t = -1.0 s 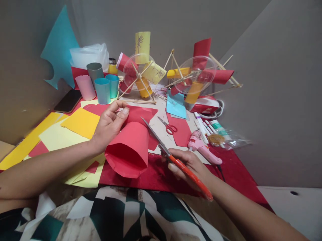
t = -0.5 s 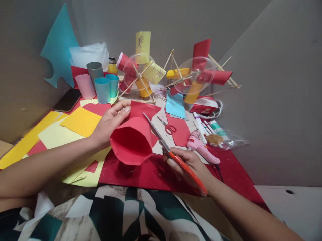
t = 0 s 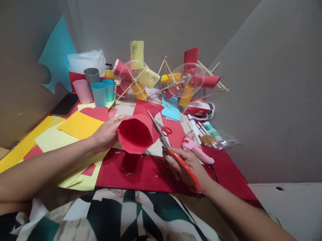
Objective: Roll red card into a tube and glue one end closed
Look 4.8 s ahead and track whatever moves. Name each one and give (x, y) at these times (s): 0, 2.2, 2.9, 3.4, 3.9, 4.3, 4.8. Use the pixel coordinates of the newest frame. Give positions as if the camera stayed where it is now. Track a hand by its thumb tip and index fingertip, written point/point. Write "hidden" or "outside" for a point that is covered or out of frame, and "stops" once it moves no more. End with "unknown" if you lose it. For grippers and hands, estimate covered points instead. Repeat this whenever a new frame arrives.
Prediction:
red card tube with attached base sheet: hidden hidden (139, 126) (136, 125) (131, 122) (133, 124) (132, 116)
right hand: (160, 158)/(169, 164) (167, 158)/(172, 166) (163, 155)/(169, 163) (161, 158)/(172, 164) (168, 158)/(169, 165) (163, 157)/(171, 165) (165, 159)/(172, 166)

